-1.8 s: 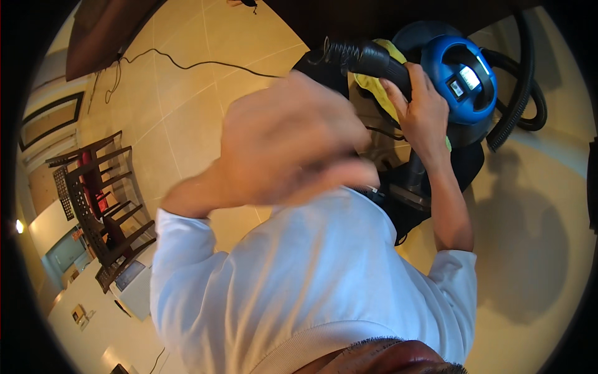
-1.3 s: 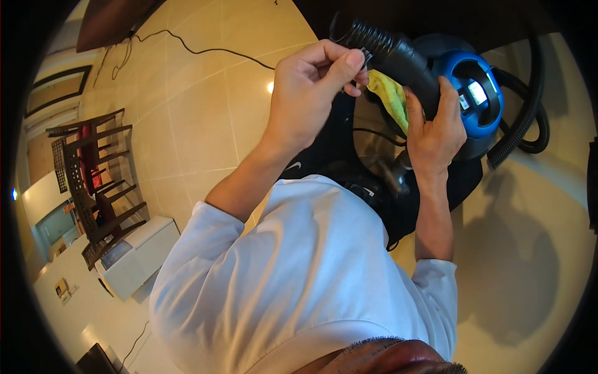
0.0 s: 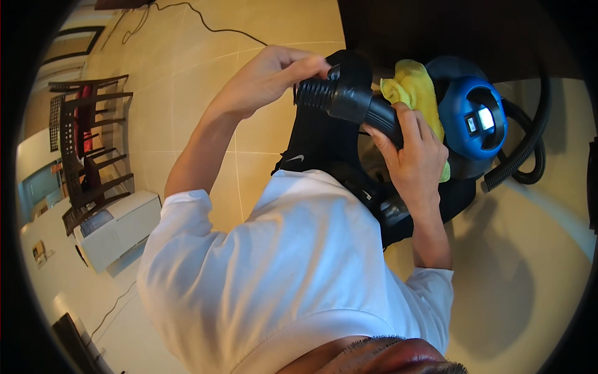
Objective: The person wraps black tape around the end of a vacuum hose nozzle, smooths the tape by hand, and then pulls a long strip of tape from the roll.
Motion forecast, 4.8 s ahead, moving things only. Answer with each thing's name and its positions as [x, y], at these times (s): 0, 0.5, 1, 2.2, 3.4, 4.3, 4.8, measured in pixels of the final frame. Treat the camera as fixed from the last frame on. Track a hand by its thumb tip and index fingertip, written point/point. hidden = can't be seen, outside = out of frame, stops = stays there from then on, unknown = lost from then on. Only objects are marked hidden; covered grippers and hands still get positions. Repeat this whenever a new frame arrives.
black vacuum hose handle with nozzle: [383, 116] [408, 92] [466, 81] [462, 137] [390, 120] [519, 100] [508, 116]
black tape strip: [334, 72] [345, 22] [394, 93] [382, 24] [346, 77] [472, 45] [460, 57]
left hand: [318, 46]/[324, 77] [348, 62]/[346, 59] [332, 127]/[335, 126] [369, 16]/[378, 11] [330, 85]/[326, 78] [276, 106]/[263, 94] [446, 67]/[444, 61]
right hand: [370, 127]/[394, 105] [389, 96]/[416, 82] [471, 84]/[463, 82] [499, 125]/[443, 117] [375, 133]/[395, 109] [503, 84]/[509, 91] [490, 103]/[500, 99]

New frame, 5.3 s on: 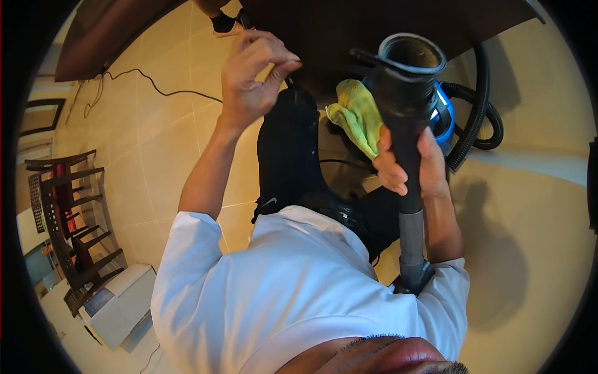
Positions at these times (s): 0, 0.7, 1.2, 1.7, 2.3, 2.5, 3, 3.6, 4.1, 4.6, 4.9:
black vacuum hose handle with nozzle: [406, 150] [329, 172] [337, 174] [393, 104] [418, 76] [418, 86] [382, 157] [360, 150] [366, 140] [407, 98] [432, 106]
black tape strip: [304, 70] [261, 143] [282, 160] [305, 113] [300, 93] [350, 77] [303, 75] [270, 128] [273, 107] [326, 78] [326, 85]
left hand: [299, 62]/[290, 56] [174, 115]/[161, 91] [305, 158]/[284, 164] [269, 130]/[276, 117] [252, 127]/[241, 106] [320, 68]/[331, 43] [277, 58]/[283, 50] [250, 103]/[260, 86] [287, 132]/[269, 110] [298, 94]/[291, 89] [271, 114]/[270, 109]
right hand: [425, 132]/[381, 147] [315, 187]/[326, 167] [332, 191]/[340, 161] [383, 102]/[386, 112] [416, 75]/[407, 86] [407, 85]/[402, 91] [388, 144]/[364, 153] [347, 170]/[355, 141] [357, 157]/[371, 129] [390, 102]/[410, 89] [431, 84]/[419, 98]

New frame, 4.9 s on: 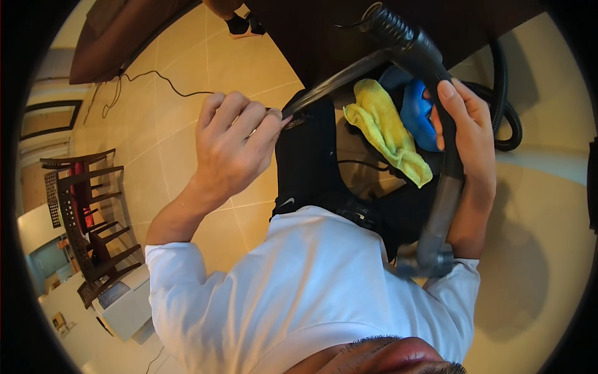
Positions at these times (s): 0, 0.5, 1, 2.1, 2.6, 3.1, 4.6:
black vacuum hose handle with nozzle: [442, 103] [441, 78] [439, 97] [353, 162] [374, 157] [421, 131] [424, 69]
black tape strip: [332, 84] [339, 98] [365, 80] [253, 88] [299, 131] [342, 99] [284, 58]
left hand: [279, 115]/[277, 110] [249, 90]/[245, 66] [366, 73]/[376, 61] [205, 56]/[201, 41] [236, 93]/[257, 79] [332, 112]/[332, 105] [257, 100]/[239, 88]
right hand: [439, 79]/[428, 95] [430, 76]/[424, 85] [443, 89]/[424, 97] [339, 165]/[337, 176] [359, 180]/[374, 156] [404, 146]/[426, 123] [435, 32]/[398, 60]

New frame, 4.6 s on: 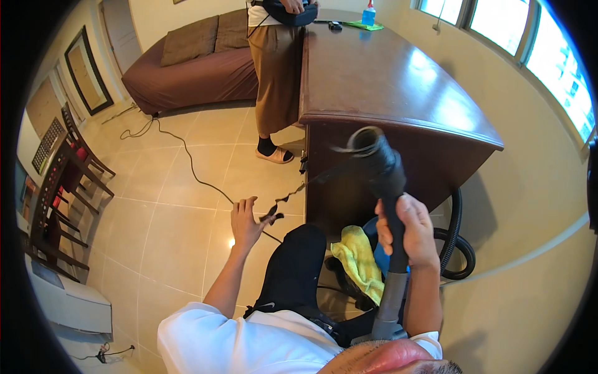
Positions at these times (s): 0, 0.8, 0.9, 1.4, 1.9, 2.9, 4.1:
black vacuum hose handle with nozzle: [392, 213] [365, 237] [365, 243] [364, 252] [370, 259] [417, 214] [404, 222]
black tape strip: [297, 191] [296, 240] [311, 216] [311, 231] [316, 239] [357, 195] [331, 207]
left hand: [266, 215]/[256, 199] [318, 211]/[324, 243] [319, 203]/[318, 235] [292, 233]/[296, 242] [306, 245]/[306, 248] [322, 218]/[328, 212] [286, 148]/[287, 146]
right hand: [401, 193]/[380, 208] [356, 241]/[351, 239] [357, 250]/[351, 243] [352, 265]/[348, 242] [356, 273]/[354, 248] [404, 215]/[410, 216] [384, 224]/[403, 215]

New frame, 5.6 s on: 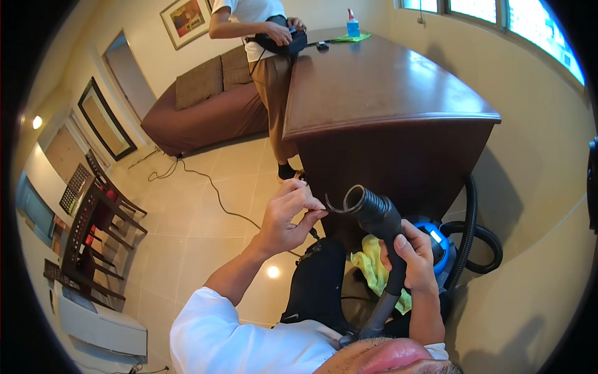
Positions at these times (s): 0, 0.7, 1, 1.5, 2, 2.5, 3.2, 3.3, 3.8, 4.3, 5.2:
black vacuum hose handle with nozzle: [394, 243] [366, 265] [357, 270] [349, 276] [369, 291] [403, 291] [420, 284] [410, 290] [421, 284] [424, 280] [426, 283]
black tape strip: [332, 210] [323, 198] [322, 212] [324, 227] [326, 243] [332, 247] [373, 231] [360, 248] [382, 237] [389, 238] [386, 233]
left hand: [323, 208]/[316, 208] [303, 186]/[297, 182] [300, 197]/[296, 193] [300, 226]/[301, 223] [294, 242]/[290, 243] [297, 244]/[292, 250] [274, 201]/[286, 195] [307, 216]/[324, 205] [388, 251]/[393, 236] [388, 243]/[389, 234] [370, 222]/[379, 223]
right hand: [399, 236]/[383, 227] [358, 270]/[344, 256] [349, 259]/[341, 242] [338, 266]/[337, 259] [359, 295]/[360, 281] [395, 303]/[391, 285] [406, 288]/[414, 264] [396, 294]/[405, 267] [411, 284]/[423, 257] [407, 276]/[416, 260] [438, 284]/[415, 266]

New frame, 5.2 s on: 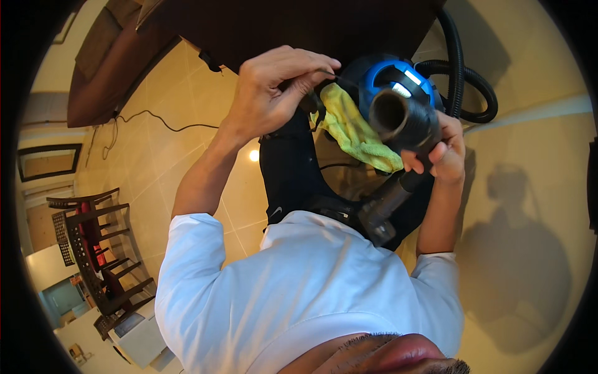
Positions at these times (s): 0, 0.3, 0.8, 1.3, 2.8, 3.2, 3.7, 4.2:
black vacuum hose handle with nozzle: [422, 150] [394, 140] [429, 108] [430, 104] [428, 128] [392, 129] [400, 107] [371, 147]
black tape strip: [344, 82] [282, 85] [296, 100] [331, 83] [334, 86] [359, 87] [377, 72] [357, 93]
left hand: [315, 72]/[329, 70] [239, 34]/[256, 29] [243, 114]/[235, 98] [289, 100]/[292, 61] [290, 70]/[301, 56] [379, 104]/[379, 66] [375, 75]/[375, 60] [343, 76]/[343, 74]
right hand: [442, 155]/[400, 122] [384, 157]/[371, 133] [406, 105]/[404, 87] [411, 104]/[416, 79] [438, 97]/[402, 89] [418, 87]/[383, 82] [422, 92]/[395, 76] [413, 102]/[354, 124]

